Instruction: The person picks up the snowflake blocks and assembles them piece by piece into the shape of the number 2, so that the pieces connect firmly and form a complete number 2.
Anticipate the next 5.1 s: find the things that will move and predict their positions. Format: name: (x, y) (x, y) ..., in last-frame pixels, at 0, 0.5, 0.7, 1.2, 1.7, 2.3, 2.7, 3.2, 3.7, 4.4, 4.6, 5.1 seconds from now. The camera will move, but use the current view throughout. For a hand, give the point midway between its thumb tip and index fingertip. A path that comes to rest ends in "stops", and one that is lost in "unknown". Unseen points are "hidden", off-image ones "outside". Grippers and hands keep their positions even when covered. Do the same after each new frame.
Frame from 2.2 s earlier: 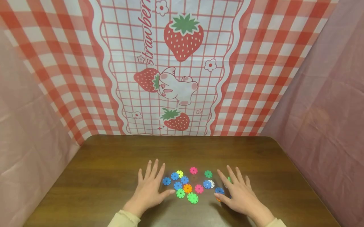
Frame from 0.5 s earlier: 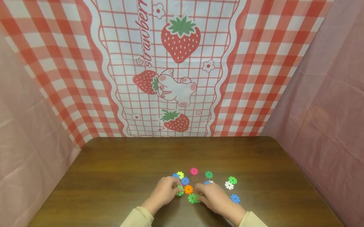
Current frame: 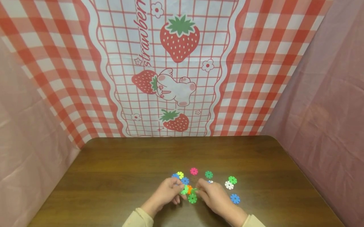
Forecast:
green snowflake block: (184, 190) (187, 190) (186, 189) (186, 190) (186, 191) (184, 189) (180, 189) (178, 189) (176, 190) (178, 188) stops
green snowflake block: (193, 190) (192, 190) (191, 190) (191, 191) (191, 191) (190, 189) (187, 188) (184, 188) (182, 191) (184, 186) stops
green snowflake block: (192, 198) (192, 198) (192, 198) (192, 198) (192, 198) (192, 198) (192, 198) (192, 198) (194, 198) (193, 185) stops
right hand: (199, 190) (199, 190) (199, 190) (199, 191) (198, 191) (194, 189) (196, 191) (198, 198) (198, 198) (197, 185) stops

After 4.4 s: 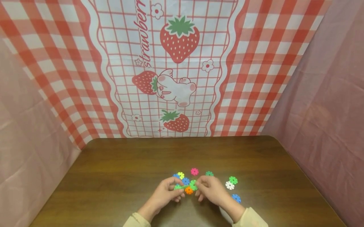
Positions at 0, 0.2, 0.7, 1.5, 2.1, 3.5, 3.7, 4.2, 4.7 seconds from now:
green snowflake block: (178, 188) (179, 188) (180, 189) (181, 187) (171, 182) (175, 183) (175, 184) (175, 185) (173, 193)
green snowflake block: (184, 187) (185, 188) (186, 187) (185, 186) (175, 181) (179, 181) (179, 182) (180, 183) (176, 189)
green snowflake block: (193, 185) (193, 185) (192, 185) (190, 184) (180, 178) (184, 179) (184, 179) (185, 181) (178, 180)
orange snowflake block: (189, 190) (189, 190) (189, 190) (189, 190) (189, 190) (193, 180) (193, 180) (192, 181) (188, 179)
left hand: (187, 188) (188, 189) (189, 190) (195, 184) (184, 177) (189, 179) (189, 180) (190, 182) (190, 176)
right hand: (198, 185) (197, 185) (196, 185) (194, 183) (193, 187) (198, 180) (198, 181) (196, 182) (191, 179)

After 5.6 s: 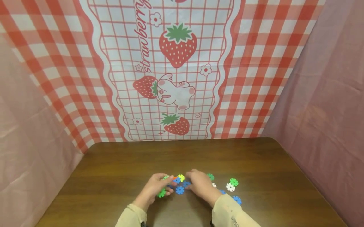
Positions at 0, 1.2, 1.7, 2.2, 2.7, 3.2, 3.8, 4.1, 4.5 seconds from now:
green snowflake block: (162, 193) (169, 198) (172, 198) (171, 200) (158, 198) (146, 198) (143, 200) (146, 201) (154, 201)
green snowflake block: (166, 179) (173, 181) (176, 182) (176, 184) (162, 182) (150, 182) (148, 184) (151, 185) (158, 191)
orange snowflake block: (173, 178) (182, 181) (184, 182) (177, 183) (170, 183) (157, 182) (154, 184) (158, 184) (166, 184)
blue snowflake block: (187, 184) (190, 179) (189, 182) (189, 184) (176, 181) (163, 180) (160, 182) (164, 182) (171, 182)
blue snowflake block: hidden hidden hidden hidden hidden (168, 185) (170, 186) (173, 187) (180, 183)
left hand: (178, 177) (184, 181) (187, 182) (188, 185) (175, 182) (162, 181) (159, 183) (164, 183) (171, 183)
right hand: (190, 184) (193, 177) (193, 179) (192, 182) (190, 179) (179, 181) (174, 185) (179, 185) (185, 182)

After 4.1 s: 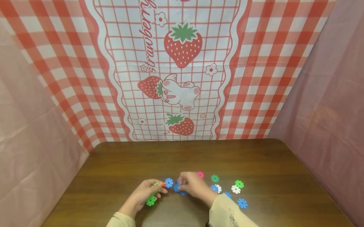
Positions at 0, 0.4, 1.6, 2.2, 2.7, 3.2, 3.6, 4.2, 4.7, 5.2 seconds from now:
green snowflake block: (151, 201) (158, 202) (168, 212) (164, 210) (165, 212) (165, 211) (166, 212) (167, 213) (167, 215) (169, 212)
green snowflake block: (156, 185) (163, 191) (170, 197) (164, 196) (163, 197) (164, 197) (166, 198) (166, 198) stops
orange snowflake block: (163, 185) (170, 185) (175, 191) (167, 189) (167, 190) (166, 191) hidden hidden hidden hidden
blue snowflake block: (168, 183) (176, 183) (180, 188) (172, 185) (173, 186) (171, 185) (171, 184) (171, 184) (174, 185) (175, 183)
blue snowflake block: (177, 188) (185, 184) (184, 185) (178, 181) (178, 183) (176, 182) (178, 182) (179, 182) (180, 183) hidden
blue snowflake block: (183, 192) (183, 192) (183, 192) (183, 192) (185, 191) (186, 189) (187, 183) stops
left hand: (168, 184) (175, 184) (184, 183) (179, 179) (179, 181) (179, 182) (182, 183) (183, 183) (187, 185) (188, 181)
right hand: (183, 186) (190, 183) (189, 185) (185, 190) (187, 190) (190, 185) (192, 178) stops

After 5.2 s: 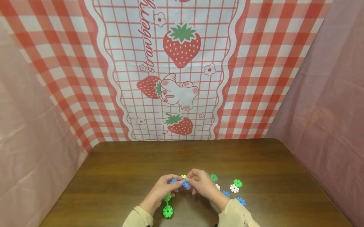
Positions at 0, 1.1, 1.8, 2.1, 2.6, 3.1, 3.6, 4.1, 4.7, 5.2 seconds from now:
green snowflake block: (168, 211) (161, 219) (169, 215) (175, 217) (179, 219) (184, 221) (182, 219) (180, 220) stops
green snowflake block: (167, 204) (158, 212) (165, 209) (171, 211) (175, 214) (178, 216) (177, 215) (174, 217) stops
green snowflake block: (168, 197) (157, 205) (163, 203) (168, 205) (170, 208) (173, 211) (171, 211) (168, 212) stops
orange snowflake block: hidden (160, 198) (165, 200) (167, 201) (171, 203) (173, 204) (169, 204) stops
blue snowflake block: (173, 182) (162, 192) (164, 186) (169, 186) (170, 190) (170, 193) (170, 197) stops
blue snowflake block: (186, 183) (172, 184) (174, 179) (178, 180) (180, 184) (180, 186) (174, 182) stops
left hand: (186, 181) (175, 181) (179, 177) (183, 179) (185, 182) (186, 185) (183, 182) stops

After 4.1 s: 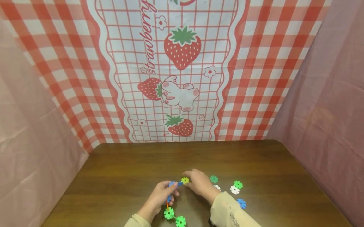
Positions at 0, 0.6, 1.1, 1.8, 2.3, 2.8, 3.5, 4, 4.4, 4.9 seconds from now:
yellow snowflake block: (185, 180) (187, 183) (188, 183) (191, 183) (192, 184) (189, 183) (188, 184) (188, 184) (189, 185) (191, 186)
pink snowflake block: hidden hidden (204, 194) (204, 194) (204, 194) (204, 194) (204, 194) (203, 191) (200, 186) (198, 185)
left hand: (182, 184) (181, 185) (181, 183) (186, 185) (189, 186) (190, 182) (187, 183) (187, 182) (189, 183) (190, 185)
right hand: (187, 179) (190, 182) (192, 181) (196, 181) (196, 182) (199, 179) (207, 192) (205, 188) (203, 184) (202, 183)

